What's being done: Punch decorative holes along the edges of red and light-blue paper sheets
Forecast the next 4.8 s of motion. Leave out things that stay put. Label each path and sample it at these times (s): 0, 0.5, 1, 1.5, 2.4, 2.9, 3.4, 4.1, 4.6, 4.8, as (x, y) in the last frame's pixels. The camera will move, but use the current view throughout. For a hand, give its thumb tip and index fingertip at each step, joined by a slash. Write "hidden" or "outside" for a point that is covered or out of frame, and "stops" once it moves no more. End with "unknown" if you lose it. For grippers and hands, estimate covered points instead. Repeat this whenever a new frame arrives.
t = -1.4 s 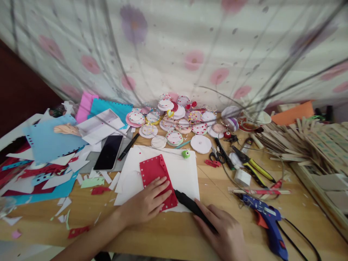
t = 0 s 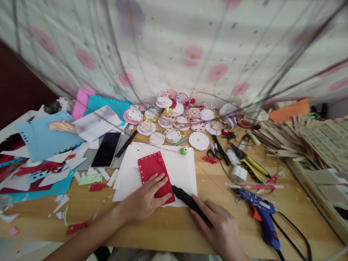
red paper sheet with punched holes: (155, 175) (155, 175) (155, 175) (155, 175) (155, 176) (153, 183) (153, 183) (153, 186) (218, 248) (216, 250)
black utility knife: (191, 204) (190, 206) (186, 196) (181, 181) (188, 166) (196, 167) (214, 187) (219, 195) stops
shallow white box of paper dots: (97, 123) (97, 123) (97, 123) (97, 123) (97, 123) (97, 123) (97, 123) (70, 121) (145, 175) (150, 183)
narrow perforated red paper strip: hidden hidden hidden hidden (166, 176) hidden hidden (34, 188) stops
right hand: (196, 211)/(193, 196) (193, 214)/(192, 197) (190, 204)/(188, 188) (185, 187)/(184, 175) (188, 173)/(190, 163) (195, 175)/(197, 166) (211, 198)/(216, 186) (166, 214)/(152, 206) outside/(228, 242) outside/(227, 237)

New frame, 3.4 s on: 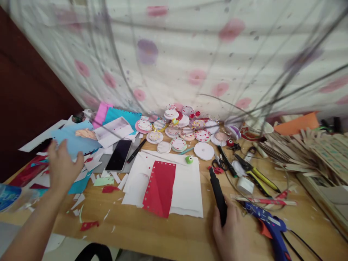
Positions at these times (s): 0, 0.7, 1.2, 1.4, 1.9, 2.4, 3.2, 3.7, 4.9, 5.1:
red paper sheet with punched holes: (160, 188) (160, 191) (223, 260) outside (194, 229) (174, 211) (179, 214) (181, 215) (178, 228) (177, 228)
black utility knife: (219, 196) (207, 179) stops
shallow white box of paper dots: (114, 131) (98, 129) (155, 178) (159, 185) (171, 185) (157, 174) stops
small green hole punch: (189, 159) (189, 159) (189, 159) (189, 159) (189, 159) (189, 159) (186, 163) (172, 178) (167, 189) (166, 189)
left hand: (90, 149)/(78, 138) (92, 145)/(90, 142) (132, 202)/(141, 202) (138, 211)/(145, 212) (148, 207)/(157, 203) (155, 190)/(156, 192) (157, 192)/(157, 200) (160, 191)/(160, 201) (161, 195)/(164, 205) (160, 193)/(165, 202)
right hand: (216, 207)/(222, 196) (172, 218)/(159, 209) outside/(234, 254) outside/(233, 248) (233, 226)/(219, 230) (207, 167)/(202, 165) (190, 166)/(192, 161) (165, 190)/(167, 174) (163, 206)/(158, 184) (163, 207)/(156, 181)

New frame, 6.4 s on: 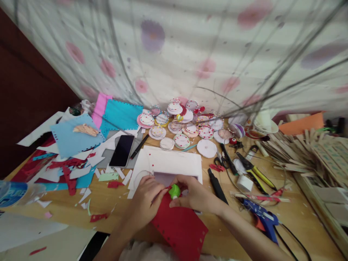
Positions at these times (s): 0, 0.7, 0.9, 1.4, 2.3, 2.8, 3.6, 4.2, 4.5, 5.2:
red paper sheet with punched holes: (180, 225) (183, 226) (182, 225) (181, 224) (176, 222) (175, 219) (174, 218) (172, 223) (173, 225) (176, 226)
left hand: (164, 189)/(165, 198) (179, 207)/(174, 186) (165, 195)/(167, 194) (165, 194)/(168, 189) (163, 194)/(166, 190) (162, 189)/(164, 190) (161, 189)/(162, 189) (161, 190)/(162, 190) (163, 190)/(163, 191) (176, 208)/(175, 188)
right hand: (170, 206)/(173, 192) (172, 202)/(174, 192) (171, 202)/(175, 192) (170, 202)/(174, 193) (170, 203)/(170, 191) (169, 194)/(169, 185) (173, 200)/(174, 191) (169, 201)/(169, 194) (170, 204)/(172, 195) (175, 201)/(173, 198)

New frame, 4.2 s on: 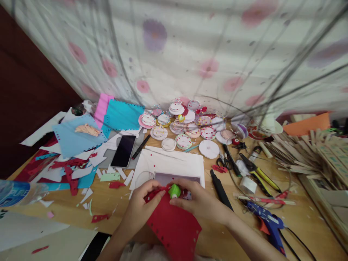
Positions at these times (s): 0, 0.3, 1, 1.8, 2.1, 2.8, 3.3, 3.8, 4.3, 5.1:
red paper sheet with punched holes: (174, 225) (175, 227) (178, 229) (179, 220) (180, 222) (177, 216) (174, 215) (173, 222) (165, 217) (168, 206)
small green hole punch: (175, 191) (176, 194) (174, 195) (176, 190) (175, 193) (176, 189) (178, 192) (175, 196) (181, 187) (184, 191)
left hand: (163, 191)/(164, 192) (165, 191)/(165, 192) (178, 209)/(178, 189) (167, 195)/(166, 194) (169, 207)/(171, 184) (168, 198)/(166, 188) (165, 194)/(163, 193) (177, 210)/(176, 190) (158, 198)/(161, 200) (154, 198)/(155, 196)
right hand: (171, 203)/(171, 195) (172, 205)/(174, 196) (177, 203)/(175, 199) (176, 199)/(175, 192) (176, 201)/(173, 195) (175, 199)/(175, 191) (177, 201)/(178, 195) (178, 204)/(174, 198) (179, 194)/(178, 187) (182, 200)/(181, 192)

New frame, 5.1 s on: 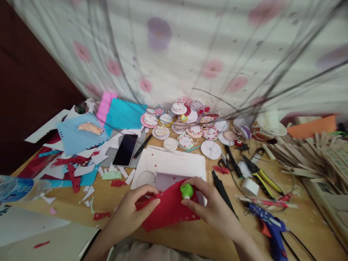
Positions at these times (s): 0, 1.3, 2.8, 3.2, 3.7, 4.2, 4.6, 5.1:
red paper sheet with punched holes: (170, 206) (185, 223) (188, 236) (196, 238) (195, 218) (191, 219) (190, 216) (194, 222)
small green hole punch: (186, 191) (172, 194) (172, 204) (173, 209) (177, 192) (174, 194) (172, 192) (174, 191)
left hand: (156, 197)/(157, 195) (169, 192)/(171, 190) (176, 211)/(173, 196) (177, 217)/(175, 201) (181, 197)/(179, 185) (178, 198)/(176, 187) (177, 197)/(176, 187) (178, 196)/(180, 186)
right hand: (184, 200)/(183, 192) (187, 191)/(188, 197) (189, 202)/(186, 200) (188, 205)/(184, 208) (188, 189)/(186, 192) (185, 189)/(183, 193) (183, 189)/(182, 192) (177, 204)/(174, 183)

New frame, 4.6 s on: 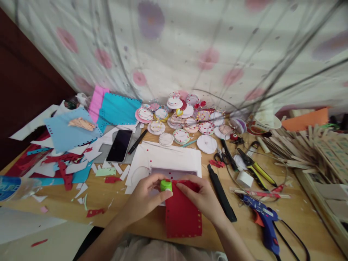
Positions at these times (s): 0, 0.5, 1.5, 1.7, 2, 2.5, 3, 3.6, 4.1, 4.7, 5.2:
red paper sheet with punched holes: (183, 210) (187, 215) (187, 208) (190, 218) (189, 217) (190, 215) (190, 217) (187, 215) (187, 215) (182, 211) (180, 203)
small green hole punch: (166, 187) (168, 185) (162, 187) (162, 187) (163, 188) (163, 179) (160, 175) (166, 178) (165, 179) (167, 184) (168, 185)
left hand: (171, 191)/(170, 182) (172, 190)/(174, 181) (164, 195)/(167, 181) (164, 196)/(166, 180) (164, 196)/(166, 182) (165, 182)/(168, 176) (160, 168)/(169, 174) (166, 175)/(172, 172) (169, 181)/(171, 175) (170, 188)/(171, 176) (170, 188)/(171, 178)
right hand: (177, 183)/(176, 186) (170, 198)/(168, 178) (187, 185)/(187, 188) (188, 185)/(187, 186) (188, 185)/(187, 185) (189, 185)/(187, 184) (191, 180)/(189, 180) (190, 181)/(189, 182) (189, 181)/(188, 183) (185, 183)/(183, 184) (187, 187)/(187, 174)

